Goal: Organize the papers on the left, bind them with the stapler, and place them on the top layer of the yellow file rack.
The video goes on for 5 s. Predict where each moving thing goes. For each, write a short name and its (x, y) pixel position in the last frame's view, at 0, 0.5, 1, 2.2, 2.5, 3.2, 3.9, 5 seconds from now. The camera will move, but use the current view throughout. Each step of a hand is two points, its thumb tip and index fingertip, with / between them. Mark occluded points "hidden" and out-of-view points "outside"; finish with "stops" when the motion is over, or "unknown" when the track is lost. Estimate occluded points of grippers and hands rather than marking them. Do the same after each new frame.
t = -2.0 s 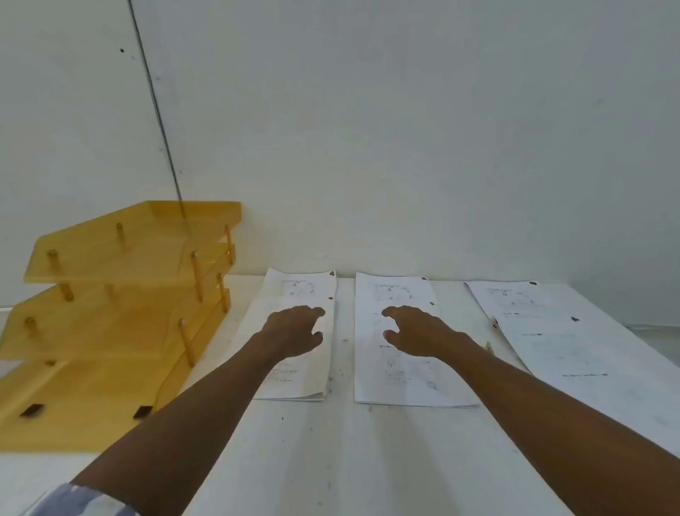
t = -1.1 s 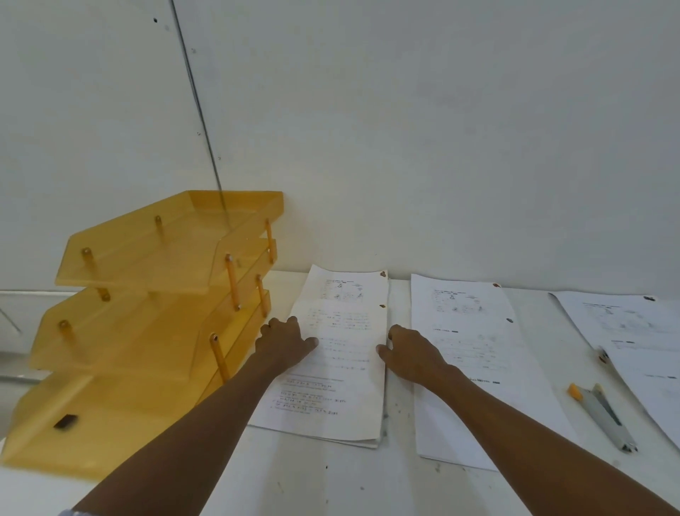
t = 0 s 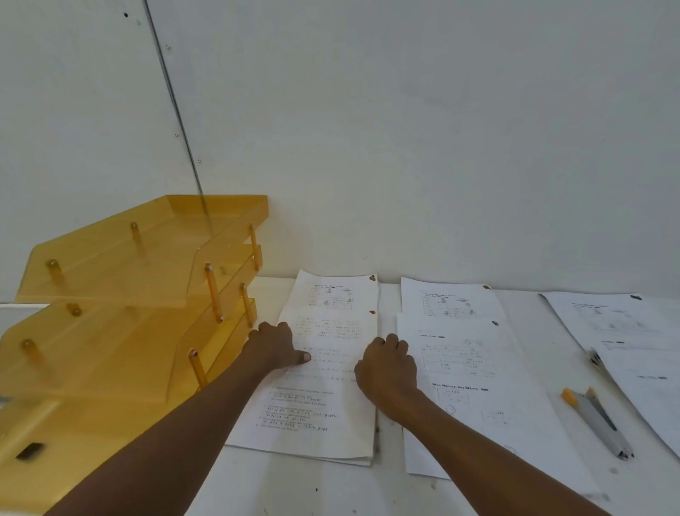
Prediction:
paper stack with text cover: (319, 375) (319, 373) (322, 374) (330, 329) (344, 272) (330, 290) (348, 338) (333, 309)
left hand: (311, 353)/(279, 333) (347, 324)/(345, 300) (361, 333)/(359, 306) (315, 221)/(287, 183) (294, 231)/(288, 227) (280, 275)/(288, 258) (293, 248)/(294, 221) (265, 230)/(263, 212)
right hand: (363, 357)/(375, 347) (362, 361)/(359, 346) (361, 352)/(357, 337) (380, 281)/(369, 272) (409, 235)/(396, 220) (390, 275)/(377, 264) (403, 307)/(387, 296) (382, 288)/(376, 272)

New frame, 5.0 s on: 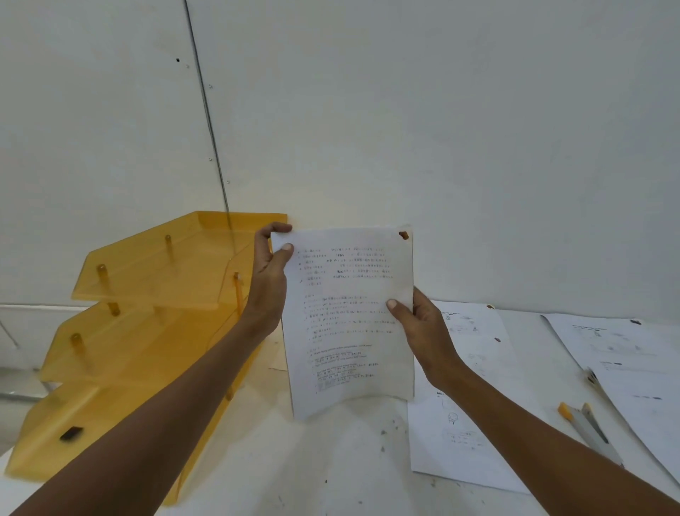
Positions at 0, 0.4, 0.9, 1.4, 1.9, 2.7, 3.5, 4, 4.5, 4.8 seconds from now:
paper stack with text cover: (346, 317) (346, 316) (343, 317) (346, 316) (343, 314) (361, 412) (379, 434) (376, 431) (388, 437) (401, 437)
gray and yellow stapler: (591, 432) (591, 432) (591, 432) (591, 432) (591, 432) (591, 432) (591, 432) (591, 432) (601, 437) (561, 396)
left hand: (289, 246)/(290, 230) (294, 250)/(289, 230) (294, 250)/(290, 232) (295, 251)/(292, 233) (292, 249)/(300, 240) (314, 324)/(322, 310) (323, 359)/(333, 351) (329, 375)/(337, 361) (343, 371)/(351, 357) (354, 372)/(360, 357)
right hand: (390, 301)/(385, 286) (390, 305)/(385, 291) (377, 247)/(399, 191) (392, 232)/(388, 231) (404, 233)/(402, 234) (409, 315)/(407, 318) (364, 337)/(372, 336) (413, 335)/(422, 321) (544, 415)/(585, 401) (541, 385)/(558, 377)

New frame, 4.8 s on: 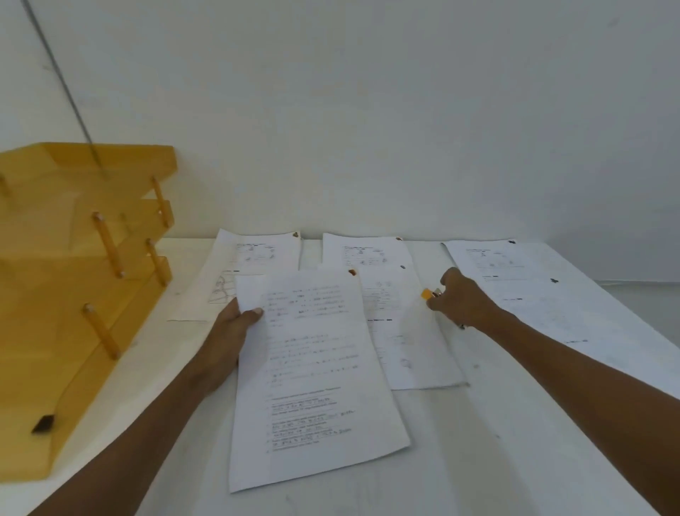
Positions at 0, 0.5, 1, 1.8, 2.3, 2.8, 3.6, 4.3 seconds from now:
gray and yellow stapler: (442, 303) (277, 256) (233, 243) (233, 256) (237, 262) (236, 264) stops
left hand: (259, 311)/(266, 296) (255, 312)/(262, 293) (255, 311)/(261, 295) (255, 310)/(259, 293) (256, 310)/(259, 292) (255, 308)/(252, 295) (246, 286)/(249, 289) (244, 290)/(246, 302)
right hand: (431, 299)/(445, 290) (280, 259)/(296, 263) (264, 245)/(258, 242) (250, 258)/(242, 252) (250, 262)/(243, 262) (248, 267)/(243, 267) (251, 267)/(241, 267) (247, 269)/(235, 270)

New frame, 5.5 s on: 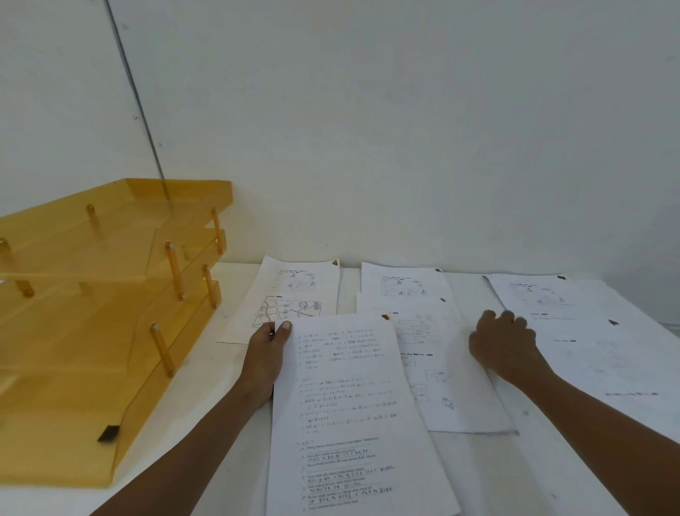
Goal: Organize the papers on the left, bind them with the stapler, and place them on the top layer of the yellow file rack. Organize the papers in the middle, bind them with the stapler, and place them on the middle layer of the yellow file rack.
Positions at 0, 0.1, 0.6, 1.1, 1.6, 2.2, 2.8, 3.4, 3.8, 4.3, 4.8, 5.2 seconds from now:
paper stack with text cover: (348, 406) (347, 406) (333, 388) (315, 362) (260, 319) (82, 258) (78, 261) (99, 248) (123, 233) (137, 225) (120, 227) (120, 227)
left hand: (286, 322)/(293, 334) (285, 322)/(292, 333) (263, 300)/(271, 307) (268, 328)/(275, 322) (196, 277)/(207, 271) outside outside (52, 307)/(89, 278) (81, 269)/(113, 255) (122, 249)/(140, 243) (170, 198)/(189, 181) (250, 286)/(258, 282)
right hand: (483, 330)/(493, 327) (450, 315)/(461, 310) (357, 323)/(355, 321) (351, 318)/(347, 312) (308, 317)/(294, 312) (123, 254)/(115, 244) (77, 290)/(58, 276) (86, 291)/(86, 279) (97, 268)/(94, 291) (238, 274)/(227, 280) (305, 309)/(302, 314) (334, 307)/(335, 310)

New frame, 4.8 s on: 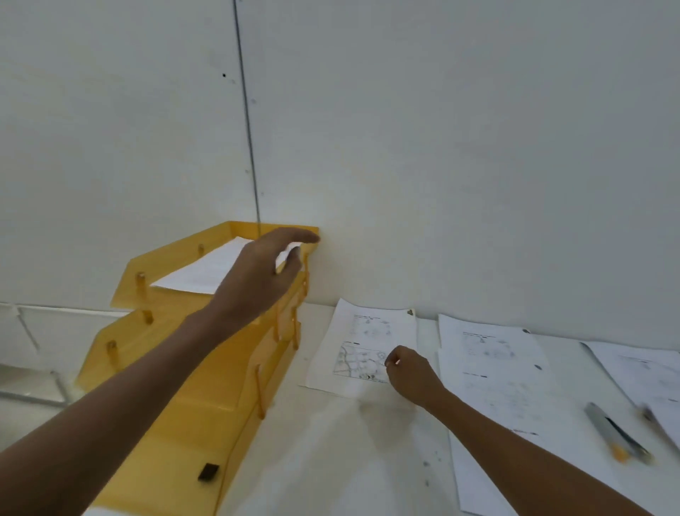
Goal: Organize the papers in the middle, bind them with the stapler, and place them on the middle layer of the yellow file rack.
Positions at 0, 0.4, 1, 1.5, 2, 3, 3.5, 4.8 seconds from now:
paper stack with map cover: (364, 351) (364, 351) (371, 354) (370, 355) (371, 354) (378, 308) (386, 340) (389, 372)
left hand: (297, 250)/(314, 236) (337, 332)/(342, 328) (341, 344)/(328, 341) (343, 345)/(324, 338) (338, 339)/(337, 331) (333, 316)/(335, 298) (341, 295)/(342, 282) (336, 266)/(344, 262)
right hand: (393, 363)/(388, 367) (421, 364)/(421, 367) (417, 361)/(421, 355) (418, 357)/(420, 351) (423, 360)/(424, 353) (424, 316)/(418, 312) (433, 325)/(421, 310) (429, 269)/(418, 260)

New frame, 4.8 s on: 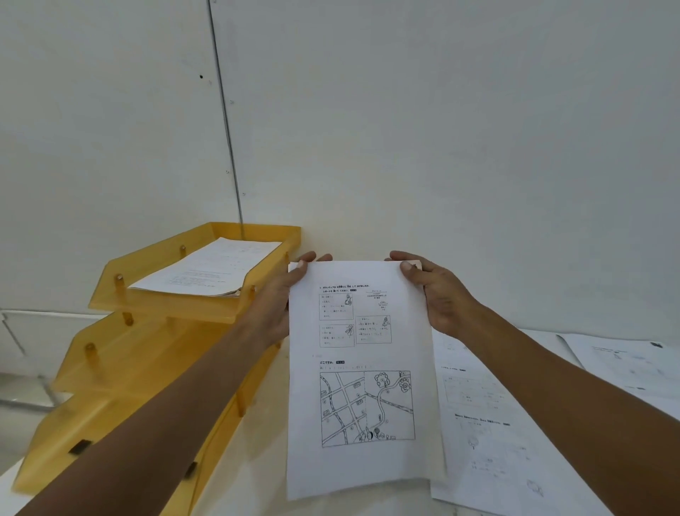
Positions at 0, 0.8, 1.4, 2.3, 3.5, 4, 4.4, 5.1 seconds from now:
paper stack with map cover: (361, 367) (383, 413) (372, 329) (384, 324) (383, 420) (391, 432) (387, 441) (387, 447)
left hand: (309, 265)/(318, 260) (310, 322)/(315, 304) (307, 292)/(308, 290) (311, 324)/(318, 318) (346, 318)/(340, 309) (324, 345)/(331, 330) (321, 348)/(330, 341) (337, 363)/(346, 362)
right hand: (400, 265)/(390, 257) (391, 344)/(386, 342) (452, 307)/(438, 320) (442, 340)/(436, 329) (396, 354)/(392, 355) (406, 376)/(398, 375) (400, 374)/(402, 373) (367, 343)/(364, 344)

